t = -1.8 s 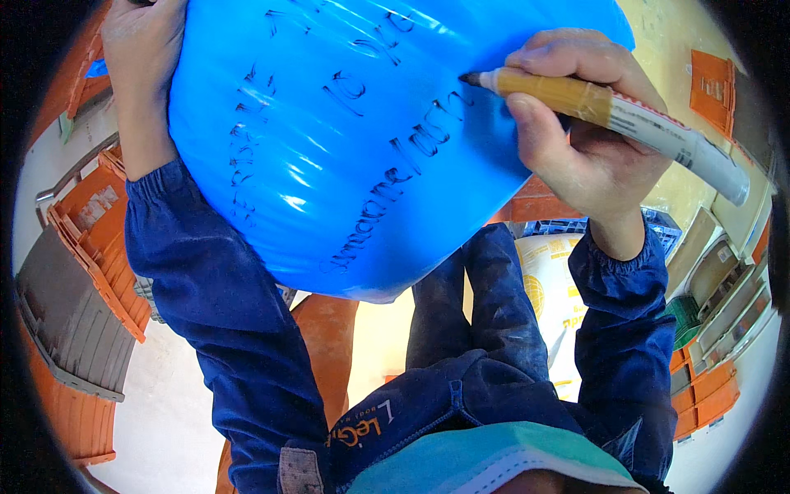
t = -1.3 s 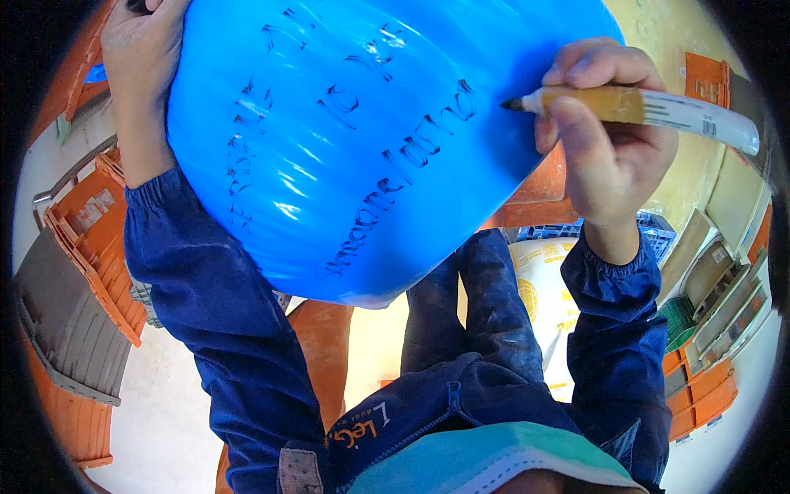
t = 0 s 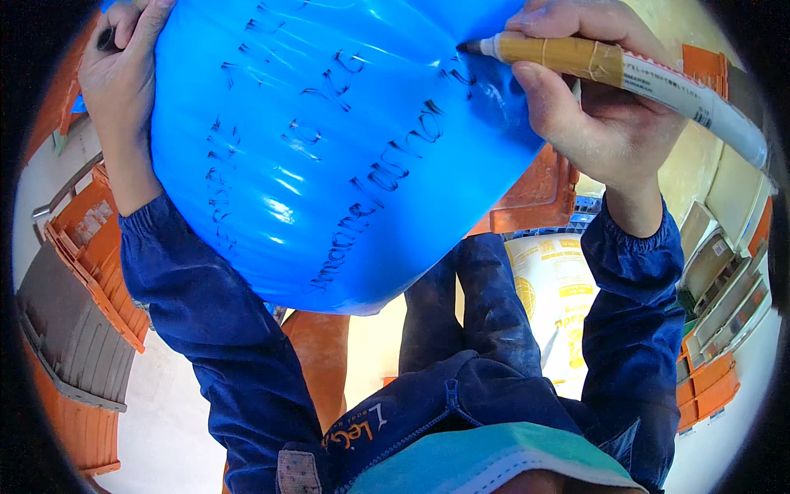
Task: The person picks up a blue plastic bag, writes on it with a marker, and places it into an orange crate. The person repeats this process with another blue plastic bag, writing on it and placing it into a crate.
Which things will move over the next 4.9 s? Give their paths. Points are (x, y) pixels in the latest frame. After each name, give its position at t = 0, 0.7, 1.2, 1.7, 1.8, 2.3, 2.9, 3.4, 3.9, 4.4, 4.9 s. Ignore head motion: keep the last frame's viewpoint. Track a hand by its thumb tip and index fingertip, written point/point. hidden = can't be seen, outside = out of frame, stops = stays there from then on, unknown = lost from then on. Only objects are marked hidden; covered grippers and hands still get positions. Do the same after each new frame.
blue plastic bag with writing: (339, 148) (347, 128) (348, 127) (351, 124) (356, 117) (339, 122) stops
yellow and white marker: (623, 69) (635, 47) (638, 31) (645, 21) (670, 44) (605, 345) hidden hidden hidden hidden (594, 437)
black marker cap: (107, 41) (118, 29) (113, 35) (114, 33) (121, 31) (251, 132) (574, 384) hidden hidden hidden outside
left hand: outside/(138, 41) outside/(141, 40) outside/(145, 36) outside/(140, 39) outside/(141, 38) (279, 131)/(278, 144) (583, 395)/(588, 366) unknown
right hand: (514, 81)/(542, 29) (553, 39)/(570, 11) (567, 16)/outside (583, 2)/outside (624, 27)/(619, 7) (589, 334)/(593, 330) unknown

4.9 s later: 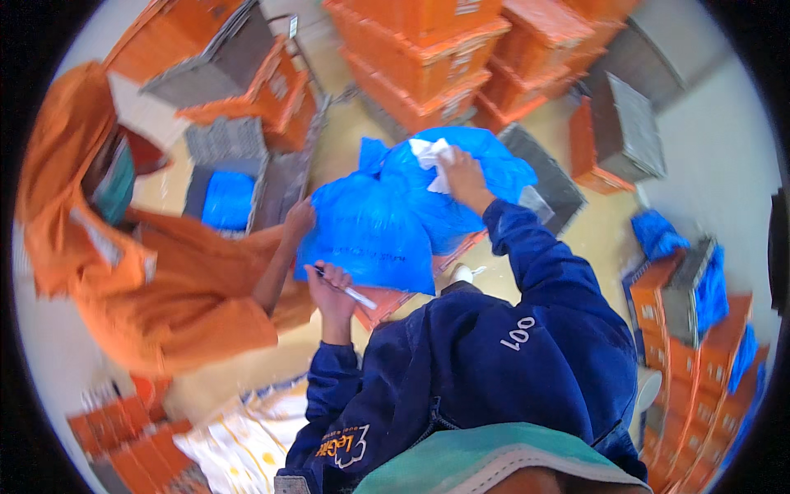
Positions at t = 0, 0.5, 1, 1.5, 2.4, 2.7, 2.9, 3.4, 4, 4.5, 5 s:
knotted blue plastic bag: (451, 183) (451, 183) (451, 183) (451, 183) (451, 183) (451, 183) (451, 183) (434, 184) (371, 226) (341, 257) (358, 237)
crumpled white cloth: (432, 161) (412, 301) (415, 330) (416, 282) hidden hidden hidden hidden hidden (484, 209) (484, 209)
left hand: (304, 267)/(319, 267) (393, 298)/(395, 293) (403, 300)/(415, 299) (408, 278)/(415, 273) (408, 300)/(405, 299) (407, 336)/(407, 338) (406, 332)/(408, 334) (405, 343)/(407, 346) (366, 302)/(370, 303) (368, 303)/(374, 294) (351, 241)/(362, 234)
right hand: (446, 177)/(439, 162) (421, 314)/(416, 309) (456, 319)/(454, 298) (420, 303)/(422, 273) (478, 233)/(477, 222) (490, 231)/(490, 215) (493, 225)/(498, 210) (446, 184)/(463, 157) (416, 216)/(398, 199) (381, 223)/(368, 216) (384, 235)/(370, 215)

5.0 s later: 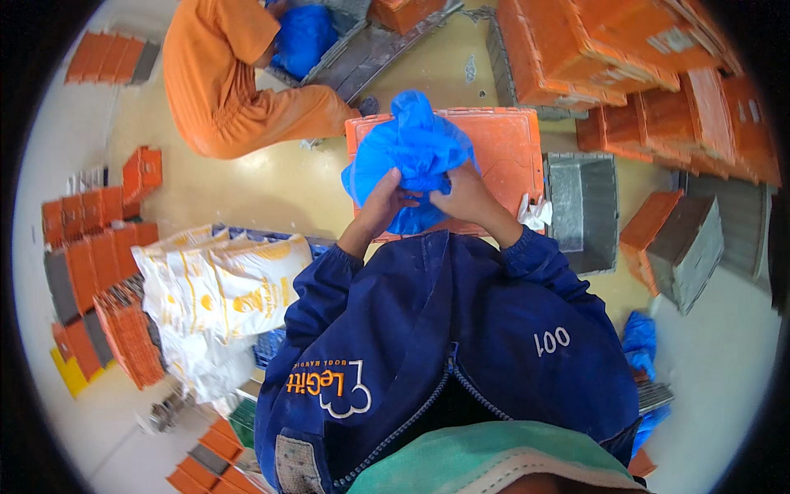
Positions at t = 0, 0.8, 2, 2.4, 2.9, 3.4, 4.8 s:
knotted blue plastic bag: (407, 170) (421, 186) (415, 183) (409, 173) (385, 181) (383, 178) (442, 201)
left hand: (397, 171)/(413, 166) (410, 190)/(428, 159) (414, 182)/(420, 149) (402, 187)/(403, 165) (405, 167)/(408, 149) (413, 219)/(439, 200) (393, 138)/(399, 125)
right hand: (433, 186)/(433, 158) (414, 193)/(418, 173) (420, 168)/(431, 160) (412, 181)/(412, 161) (414, 174)/(420, 152) (452, 202)/(459, 197) (392, 210)/(420, 173)

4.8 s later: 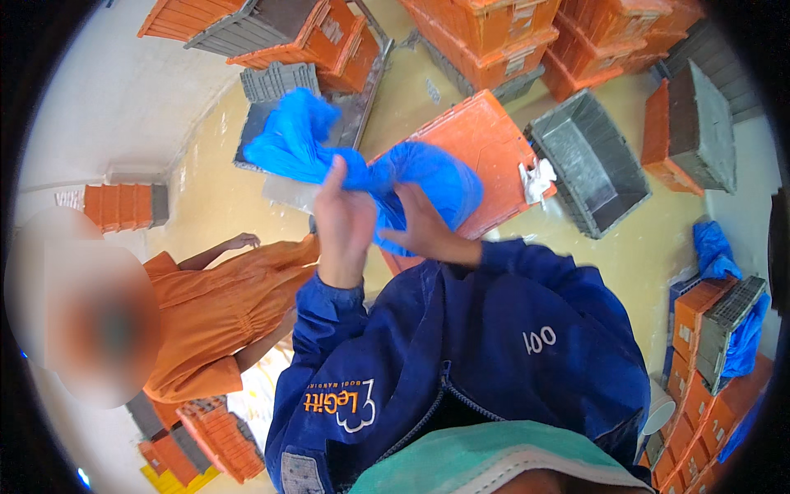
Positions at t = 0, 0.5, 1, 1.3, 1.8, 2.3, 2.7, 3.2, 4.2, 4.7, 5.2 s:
knotted blue plastic bag: (422, 195) (422, 190) (413, 202) (414, 198) (414, 196) (420, 187) (415, 187) (418, 190) (393, 200) (391, 194) (401, 194)
left hand: (337, 159)/(339, 149) (353, 161)/(342, 147) (324, 179)/(340, 192) (316, 148)/(335, 148) (405, 246)/(363, 214) (373, 186)/(377, 182) (375, 191)/(373, 183) (432, 210)/(396, 190) (379, 180)/(385, 194) (434, 204)/(423, 176) (392, 168)/(398, 177)
right hand: (388, 223)/(395, 183) (324, 155)/(331, 134) (416, 222)/(389, 172) (393, 209)/(374, 189) (392, 187)/(387, 182) (387, 214)/(379, 181) (396, 205)/(379, 195) (401, 190)/(399, 179) (460, 88)/(455, 87) (448, 187)/(438, 180) (404, 188)/(395, 162)

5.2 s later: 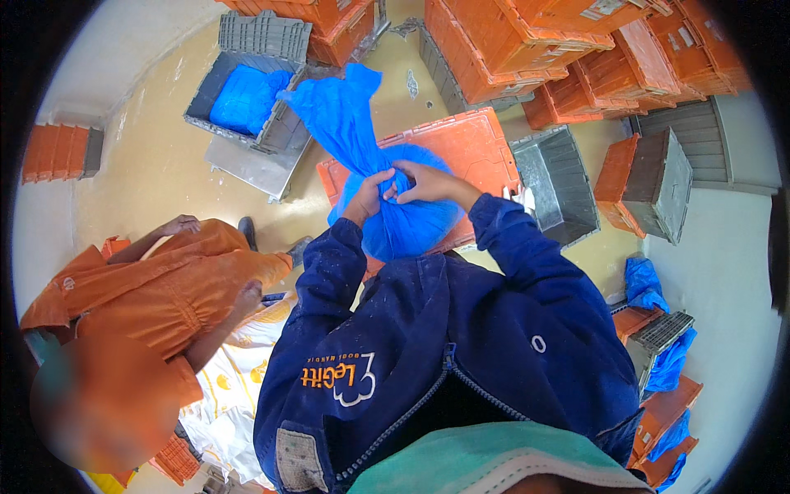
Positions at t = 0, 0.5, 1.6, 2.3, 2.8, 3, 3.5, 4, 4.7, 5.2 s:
knotted blue plastic bag: (397, 200) (402, 200) (396, 212) (389, 201) (398, 203) (393, 201) (393, 206) (413, 194) (406, 199) (407, 197)
left hand: (393, 170)/(397, 181) (388, 152)/(356, 125) (399, 193)/(399, 176) (398, 189)/(404, 176) (380, 237)/(358, 200) (392, 256)/(373, 221) (378, 233)/(378, 227) (403, 198)/(394, 177) (389, 242)/(375, 221) (417, 180)/(406, 154)
right hand: (405, 195)/(397, 164) (398, 195)/(398, 179) (412, 175)/(407, 158) (407, 184)/(409, 188) (450, 204)/(448, 186) (429, 237)/(430, 211) (442, 198)/(440, 196) (417, 188)/(417, 165) (433, 194)/(439, 165) (453, 209)/(464, 181)

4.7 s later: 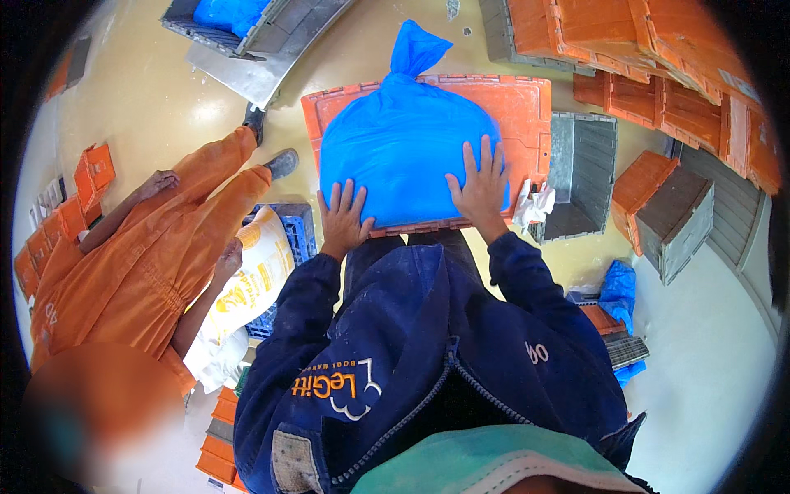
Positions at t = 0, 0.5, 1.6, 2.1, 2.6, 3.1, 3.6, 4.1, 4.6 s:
yellow and white marker: hidden hidden (374, 231) (313, 232) (238, 255) (258, 243) (259, 260) (251, 254) (254, 266)
black marker cap: hidden hidden (370, 210) (304, 202) (236, 248) (258, 234) (261, 253) (253, 246) (256, 259)
crumpled white cloth: (535, 205) (535, 205) (400, 234) (418, 189) (486, 102) (376, 193) (433, 180) (457, 156) (371, 129)
left hand: (378, 211)/(366, 183) (431, 153)/(426, 116) (394, 224)/(402, 217) (323, 211)/(335, 202) (247, 252)/(251, 246) (270, 243)/(272, 237) (269, 260)/(267, 254) (259, 255)/(260, 248) (261, 267)/(260, 262)
right hand: (446, 174)/(465, 141) (465, 191)/(488, 164) (443, 225)/(436, 210) (402, 220)/(408, 202) (472, 119)/(490, 105) (372, 224)/(373, 208) (423, 209)/(442, 196) (476, 175)/(490, 168) (340, 165)/(341, 143)

